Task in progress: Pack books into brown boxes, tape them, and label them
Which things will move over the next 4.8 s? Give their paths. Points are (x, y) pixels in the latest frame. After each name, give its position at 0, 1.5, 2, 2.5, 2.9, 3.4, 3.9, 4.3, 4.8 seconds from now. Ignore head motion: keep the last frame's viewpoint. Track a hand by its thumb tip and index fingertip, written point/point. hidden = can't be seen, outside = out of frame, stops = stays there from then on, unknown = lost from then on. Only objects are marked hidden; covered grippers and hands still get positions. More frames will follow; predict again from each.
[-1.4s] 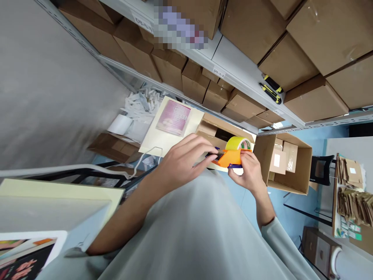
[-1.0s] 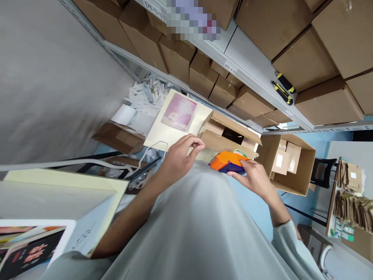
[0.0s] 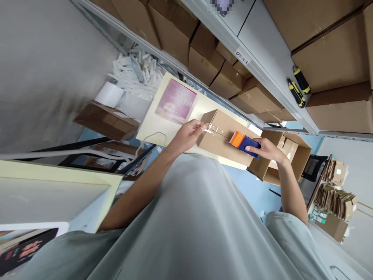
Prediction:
orange and blue tape dispenser: (245, 144) (241, 147) (278, 163) (277, 165) (267, 161) (261, 156) (289, 112) (277, 55) (275, 60)
brown cardboard box: (226, 138) (230, 140) (237, 142) (222, 137) (222, 137) (224, 137) (239, 144) stops
left hand: (210, 126)/(204, 129) (213, 127)/(209, 127) (209, 127)/(205, 124) (205, 126)/(202, 123) (207, 128)/(205, 123) (207, 127)/(202, 120) (281, 129)/(288, 120) (276, 115)/(287, 108) (207, 126)/(201, 112)
right hand: (245, 149)/(250, 151) (237, 151)/(243, 154) (277, 165)/(278, 171) (277, 168)/(276, 172) (264, 163)/(269, 169) (259, 158)/(261, 160) (285, 124)/(284, 116) (277, 68)/(276, 61) (282, 135)/(287, 123)

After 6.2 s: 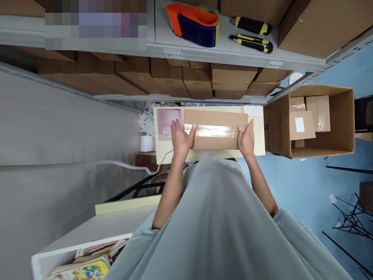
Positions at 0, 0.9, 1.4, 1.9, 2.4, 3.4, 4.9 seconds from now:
brown cardboard box: (215, 130) (219, 109) (214, 127) (216, 127) (216, 124) (218, 131) (218, 131)
pink book: (168, 124) (168, 124) (168, 124) (168, 124) (168, 124) (168, 124) (128, 114)
right hand: (240, 125)/(251, 117) (251, 127)/(252, 116) (239, 145)/(236, 141) (245, 118)/(238, 123) unknown

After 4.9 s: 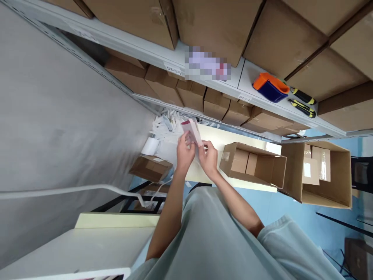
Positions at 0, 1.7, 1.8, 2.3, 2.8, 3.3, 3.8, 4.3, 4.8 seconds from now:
pink book: (192, 132) (248, 167) (250, 165) (262, 169) (262, 169) (262, 169) (262, 169) (262, 169) hidden
left hand: (194, 142)/(190, 130) (245, 160)/(244, 160) (244, 160)/(244, 161) (242, 162)/(240, 162) (244, 168)/(245, 170) (241, 171)/(242, 169) (242, 172)/(241, 170) (251, 163)/(238, 148) (242, 159)/(240, 153)
right hand: (200, 144)/(198, 145) (258, 166)/(254, 163) (263, 167)/(258, 163) (284, 174)/(279, 170) (275, 162)/(273, 156) (265, 167)/(271, 154) (268, 165)/(273, 153) (283, 165)/(278, 163) (268, 170)/(268, 168)

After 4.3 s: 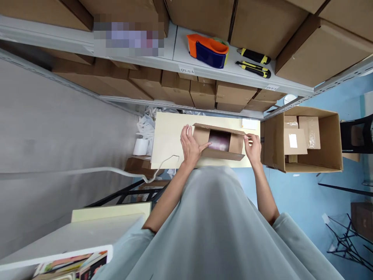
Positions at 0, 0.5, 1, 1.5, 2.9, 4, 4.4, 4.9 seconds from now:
orange and blue tape dispenser: (208, 51) (208, 51) (208, 51) (208, 51) (210, 115) (208, 144) (206, 150) (205, 151)
left hand: (211, 140)/(196, 128) (207, 138)/(204, 133) (205, 138)/(203, 133) (201, 139)/(202, 135) (198, 138)/(202, 138) (187, 148)/(191, 150) (176, 142)/(187, 143) (185, 145)/(190, 147)
right hand: (245, 136)/(244, 136) (238, 145)/(238, 144) (238, 144)/(240, 142) (238, 143)/(238, 142) (208, 127)/(215, 123) (205, 152)/(215, 148) (203, 159)/(214, 153) (203, 160)/(214, 155)

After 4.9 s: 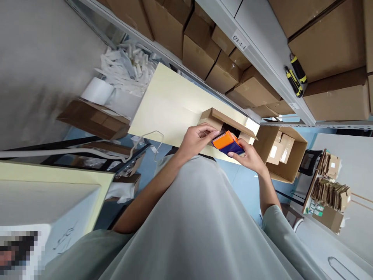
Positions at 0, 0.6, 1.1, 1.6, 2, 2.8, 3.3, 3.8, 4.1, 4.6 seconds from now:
orange and blue tape dispenser: (228, 143) (233, 144) (246, 128) (233, 135) (233, 135) (236, 138) (270, 154) (262, 151) (259, 150) (257, 148)
brown cardboard box: (227, 132) (227, 132) (227, 132) (221, 134) (223, 133) (222, 135) (213, 132) (213, 131) (213, 132) (217, 133)
left hand: (221, 132)/(218, 135) (195, 116)/(195, 122) (201, 119)/(201, 125) (198, 119)/(197, 124) (200, 122)/(197, 122) (204, 124)/(202, 120) stops
right hand: (227, 153)/(234, 150) (233, 152)/(240, 151) (246, 135)/(251, 135) (235, 139)/(236, 140) (233, 139)/(235, 139) (234, 144)/(237, 143) (271, 158)/(269, 158) (265, 155)/(263, 153) (258, 153)/(260, 152) (249, 150)/(251, 148)

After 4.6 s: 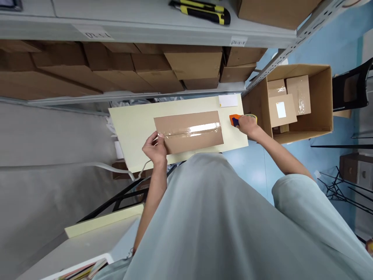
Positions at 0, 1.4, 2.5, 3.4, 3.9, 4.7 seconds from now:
orange and blue tape dispenser: (242, 121) outside outside outside outside outside
brown cardboard box: (189, 131) (160, 155) (185, 133) (161, 135) (151, 132) (98, 174)
left hand: (161, 135)/(157, 131) (94, 87)/(110, 75) (170, 130)/(165, 127) (156, 144)/(153, 137) unknown
right hand: (232, 128)/(235, 124) outside (217, 119)/(216, 118) (203, 134)/(206, 132) (190, 145)/(192, 140) outside

